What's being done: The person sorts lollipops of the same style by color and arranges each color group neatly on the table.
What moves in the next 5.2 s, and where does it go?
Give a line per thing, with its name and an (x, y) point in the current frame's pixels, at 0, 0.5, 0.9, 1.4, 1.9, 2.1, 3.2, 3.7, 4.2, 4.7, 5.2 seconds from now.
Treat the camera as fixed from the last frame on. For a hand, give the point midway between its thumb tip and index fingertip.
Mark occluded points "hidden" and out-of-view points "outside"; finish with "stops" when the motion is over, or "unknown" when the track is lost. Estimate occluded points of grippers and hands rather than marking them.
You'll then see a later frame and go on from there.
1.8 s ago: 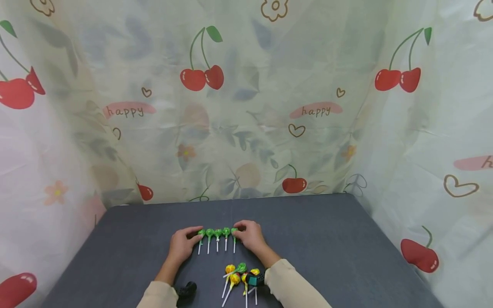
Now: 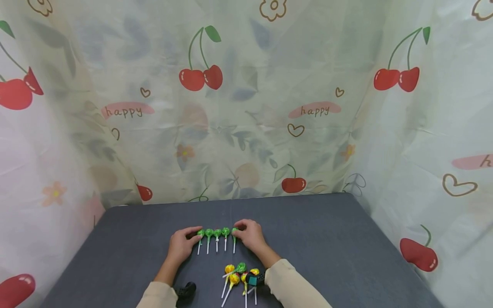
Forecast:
green lollipop: (238, 269) (238, 269) (238, 269) (238, 269) (238, 269) (238, 270) (240, 264) (242, 251) (245, 240) (244, 237) (243, 236)
right hand: (234, 226) (236, 225) (237, 233) (237, 252) (237, 261) (237, 262) (238, 260) (241, 244) (242, 234) (242, 229) (242, 228)

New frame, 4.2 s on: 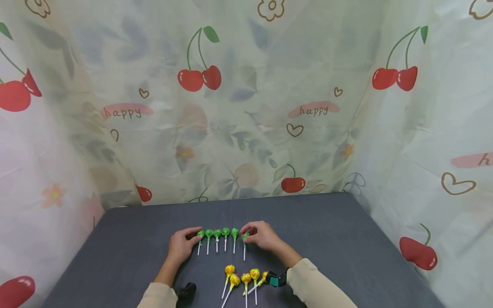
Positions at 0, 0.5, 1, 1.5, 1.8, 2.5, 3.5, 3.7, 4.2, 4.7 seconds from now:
right hand: (242, 234) (242, 229) (242, 228) (242, 226) (242, 227) (243, 227) (251, 240) (256, 248) (262, 265) (264, 272)

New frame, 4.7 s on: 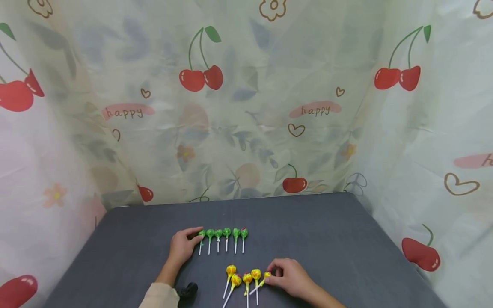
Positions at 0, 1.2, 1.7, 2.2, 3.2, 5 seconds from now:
yellow lollipop: (266, 278) (269, 271) (271, 250) (269, 238) (266, 234) (267, 233)
right hand: (265, 272) (268, 264) (268, 243) (266, 232) (263, 226) (253, 237)

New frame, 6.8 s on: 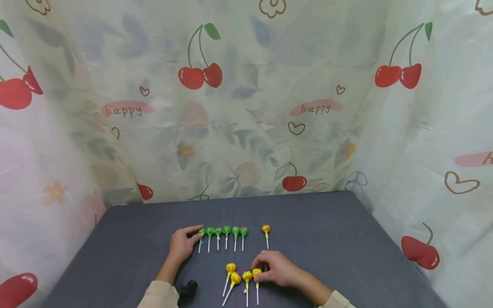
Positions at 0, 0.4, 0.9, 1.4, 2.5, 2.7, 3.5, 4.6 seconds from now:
yellow lollipop: (257, 277) (260, 270) (266, 253) (273, 245) (275, 232) stops
right hand: (253, 270) (257, 262) (262, 247) (270, 237) (272, 225) (272, 224) (270, 224) (267, 219)

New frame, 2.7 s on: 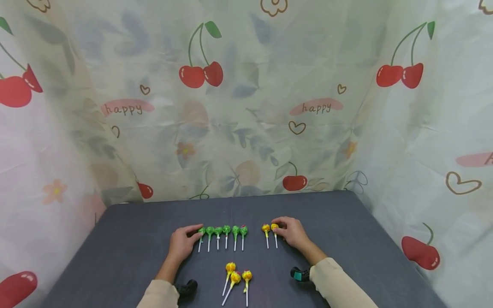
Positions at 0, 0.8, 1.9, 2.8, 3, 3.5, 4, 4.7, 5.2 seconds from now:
yellow lollipop: (247, 279) (247, 279) (247, 279) (247, 279) (247, 279) (247, 279) (250, 276) (256, 258) (263, 241)
right hand: (272, 224) (270, 223) (267, 218) (243, 251) (241, 261) (241, 270) (244, 270) (252, 251) (258, 233)

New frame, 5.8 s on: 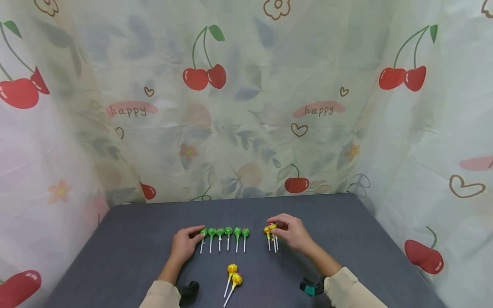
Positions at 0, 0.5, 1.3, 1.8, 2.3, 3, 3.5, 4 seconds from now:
yellow lollipop: (273, 231) (283, 234) stops
right hand: (269, 224) (280, 225) (281, 227) (281, 225) (281, 225) (283, 220) (276, 214) (259, 224)

